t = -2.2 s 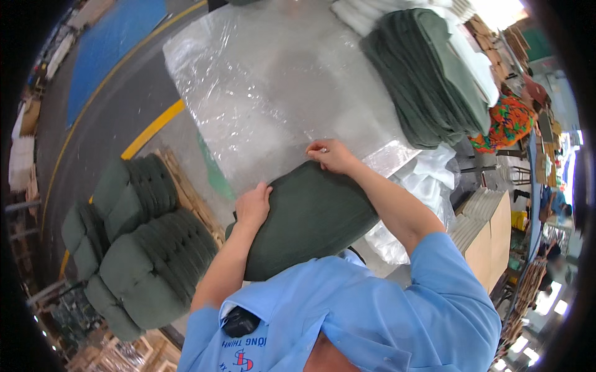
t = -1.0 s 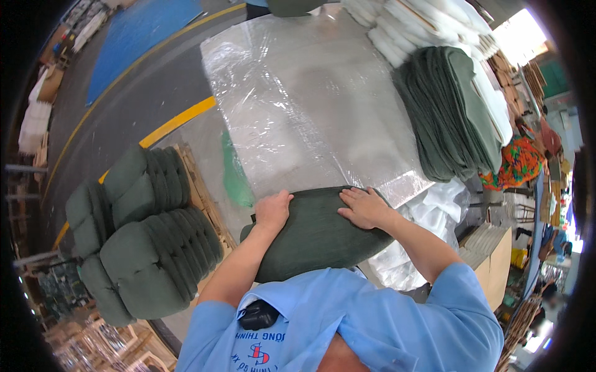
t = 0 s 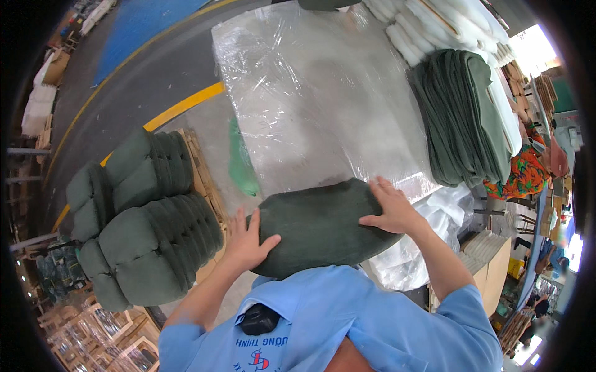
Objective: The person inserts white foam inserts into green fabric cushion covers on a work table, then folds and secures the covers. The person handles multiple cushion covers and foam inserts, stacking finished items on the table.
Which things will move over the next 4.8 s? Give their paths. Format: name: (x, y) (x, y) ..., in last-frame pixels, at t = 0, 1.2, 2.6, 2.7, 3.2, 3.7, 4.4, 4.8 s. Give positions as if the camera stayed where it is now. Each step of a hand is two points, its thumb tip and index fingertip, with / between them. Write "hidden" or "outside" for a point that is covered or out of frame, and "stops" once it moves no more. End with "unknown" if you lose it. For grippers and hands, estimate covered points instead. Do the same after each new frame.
green fabric-covered cushion: (319, 226) (333, 193) (341, 177) (342, 176) (342, 177) (336, 177) (337, 179) (342, 204)
left hand: (275, 239)/(252, 209) (264, 170)/(252, 177) (262, 161)/(263, 169) (259, 162)/(264, 170) (269, 178)/(265, 168) (284, 175)/(267, 169) (279, 195)/(257, 168) (243, 176)/(254, 172)
right hand: (363, 221)/(373, 182) (386, 146)/(399, 140) (292, 223)/(288, 194) (291, 216)/(288, 188) (275, 177)/(275, 157) (370, 173)/(399, 140) (397, 161)/(393, 159) (423, 184)/(410, 184)

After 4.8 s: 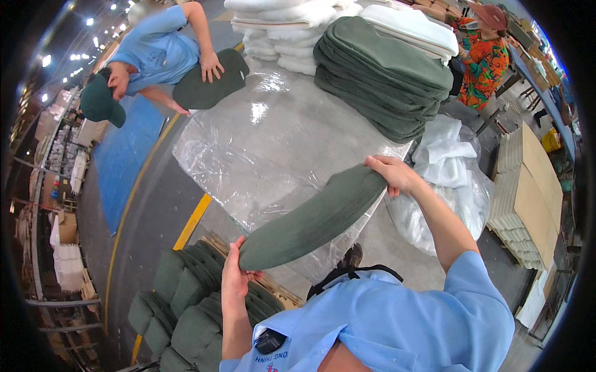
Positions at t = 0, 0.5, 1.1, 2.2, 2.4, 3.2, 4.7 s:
green fabric-covered cushion: (315, 221) (317, 219) (316, 218) (283, 205) (292, 209) (328, 241) (328, 238)
left hand: (234, 243)/(246, 238) (272, 231)/(270, 228) (247, 237)/(253, 236) (263, 208)/(255, 198) (260, 213)/(253, 204) (313, 267)/(313, 250) (317, 210)/(312, 207)
right hand: (367, 159)/(367, 166) (346, 181)/(349, 181) (374, 164)/(362, 177) (347, 169)/(353, 154) (345, 203)/(358, 182) (362, 245)/(370, 229) (332, 206)/(334, 193)

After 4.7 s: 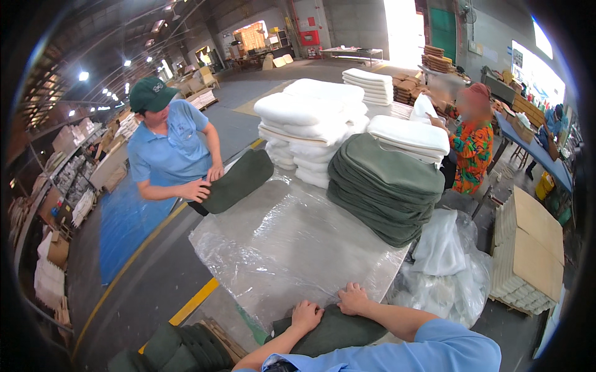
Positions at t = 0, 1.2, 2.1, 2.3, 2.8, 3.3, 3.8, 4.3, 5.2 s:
left hand: (325, 309)/(320, 307) (330, 313)/(324, 312) (334, 313)/(331, 306) (331, 313)/(326, 310) (301, 319)/(296, 322) (300, 318)/(298, 324) (285, 335)/(281, 329) (295, 351)/(293, 339) (279, 343)/(288, 348)
right hand: (338, 306)/(340, 295) (342, 306)/(343, 301) (344, 306)/(342, 301) (351, 306)/(351, 296) (348, 291)/(345, 292) (348, 293)/(346, 297) (324, 334)/(319, 326) (345, 331)/(347, 318) (362, 305)/(374, 309)

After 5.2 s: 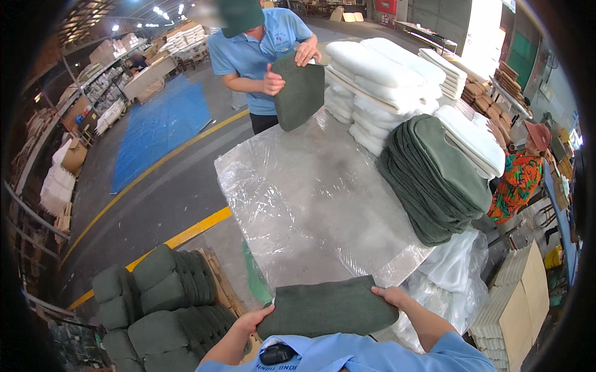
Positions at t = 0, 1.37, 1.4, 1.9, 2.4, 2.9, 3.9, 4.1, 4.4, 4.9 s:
green fabric-covered cushion: (328, 310) (335, 311) (337, 311) (340, 311) (340, 314) (333, 314) (359, 263) stops
left hand: (277, 302)/(283, 309) (340, 326)/(338, 302) (335, 326)/(335, 305) (336, 308)/(334, 291) (339, 301)/(338, 284) (283, 311)/(273, 295) (307, 269)/(298, 272) (307, 268)/(300, 271) (306, 267)/(300, 271) (298, 272)/(285, 271)
right hand: (371, 290)/(378, 298) (370, 300)/(371, 294) (367, 303)/(368, 297) (355, 304)/(368, 284) (356, 287)/(369, 279) (364, 297)/(382, 283) (364, 256)/(381, 236) (339, 281)/(354, 258) (332, 290)/(336, 265) (392, 229)/(396, 214)

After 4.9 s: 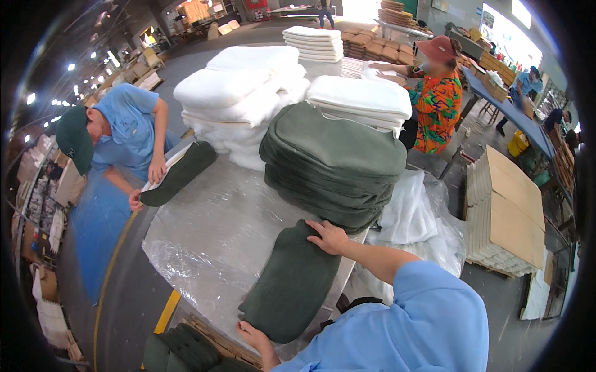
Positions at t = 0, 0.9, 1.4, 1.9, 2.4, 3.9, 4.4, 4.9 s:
green fabric-covered cushion: (293, 281) (296, 297) (302, 291) (310, 294) (310, 299) (305, 295) stops
left hand: (242, 318)/(236, 319) (258, 335)/(246, 332) (307, 317)/(287, 300) (316, 301)/(303, 289) (303, 287)/(292, 279) (274, 293)/(268, 299) (266, 296)/(262, 302) (263, 295)/(261, 297)
right hand: (308, 239)/(307, 220) (320, 254)/(320, 243) (316, 244)/(322, 240) (323, 260)/(323, 249) (304, 268)/(310, 249) (290, 263)/(290, 262) (288, 259)/(288, 258) (287, 259)/(287, 259)

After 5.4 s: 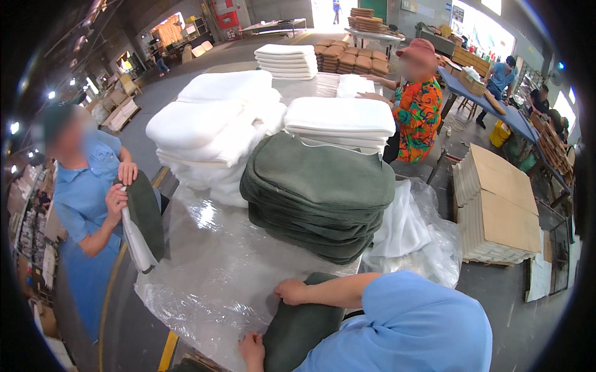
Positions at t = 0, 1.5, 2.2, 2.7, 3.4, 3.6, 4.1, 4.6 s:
green fabric-covered cushion: (303, 325) outside outside outside outside hidden hidden hidden
left hand: (260, 332)/(254, 332) outside outside outside unknown
right hand: (280, 300)/(276, 296) (297, 326)/(287, 321) outside outside outside unknown

